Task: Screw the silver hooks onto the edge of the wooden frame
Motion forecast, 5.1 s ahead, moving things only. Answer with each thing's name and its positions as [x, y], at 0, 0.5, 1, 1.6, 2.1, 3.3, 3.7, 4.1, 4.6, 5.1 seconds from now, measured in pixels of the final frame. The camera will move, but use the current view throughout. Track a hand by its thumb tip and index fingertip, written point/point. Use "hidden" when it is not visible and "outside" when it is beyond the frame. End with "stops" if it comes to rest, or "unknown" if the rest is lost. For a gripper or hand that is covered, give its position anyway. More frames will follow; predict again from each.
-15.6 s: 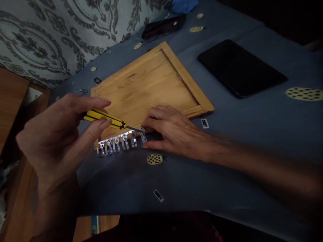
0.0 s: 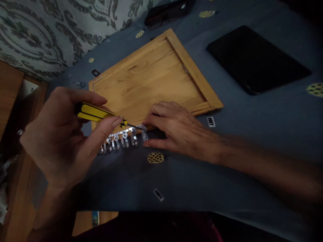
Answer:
yellow and black screwdriver: hidden hidden [99, 114] [102, 115] [103, 116] [106, 116] [103, 117] [104, 117] [107, 123] [109, 126]

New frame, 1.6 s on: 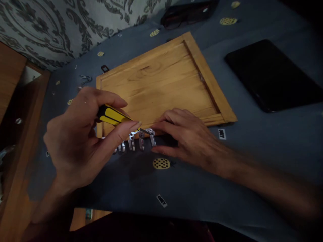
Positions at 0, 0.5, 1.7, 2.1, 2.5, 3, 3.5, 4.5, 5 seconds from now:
yellow and black screwdriver: [118, 118] [119, 120] [121, 120] [119, 121] [119, 121] [122, 128] [124, 130] hidden hidden
left hand: [131, 114]/[124, 106] [132, 116]/[121, 110] [126, 118]/[119, 100] [126, 121]/[117, 101] [128, 122]/[117, 103] [135, 126]/[120, 106] [136, 129]/[120, 111] unknown

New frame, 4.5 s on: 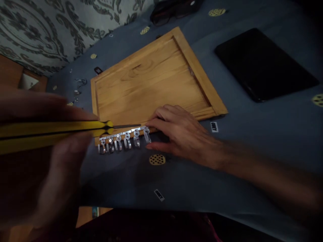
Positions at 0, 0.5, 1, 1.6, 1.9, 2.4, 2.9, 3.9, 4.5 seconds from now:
yellow and black screwdriver: hidden hidden [96, 126] [115, 122] [114, 121] [115, 119] [114, 119] [110, 120] [112, 122]

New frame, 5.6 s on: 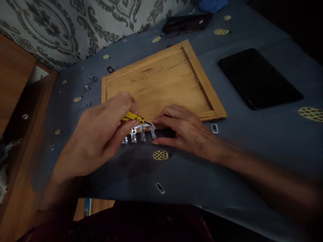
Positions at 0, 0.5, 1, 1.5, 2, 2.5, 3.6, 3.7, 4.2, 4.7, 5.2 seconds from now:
yellow and black screwdriver: [133, 116] [119, 107] [123, 110] [189, 147] outside outside [149, 112] [149, 112] [142, 114] [133, 114] [133, 113]
left hand: [136, 120]/[141, 120] [128, 107]/[124, 104] [136, 112]/[130, 109] [143, 150]/[140, 113] [147, 143]/[137, 128] [147, 138]/[138, 128] [149, 141]/[140, 130] stops
right hand: [151, 142]/[153, 127] [150, 141]/[153, 129] [155, 130]/[153, 116] [173, 165]/[167, 156] outside/[217, 223] outside/[223, 223] [135, 119]/[144, 111] [134, 119]/[144, 111] [128, 120]/[140, 119] [121, 124]/[126, 118] [118, 122]/[134, 122]

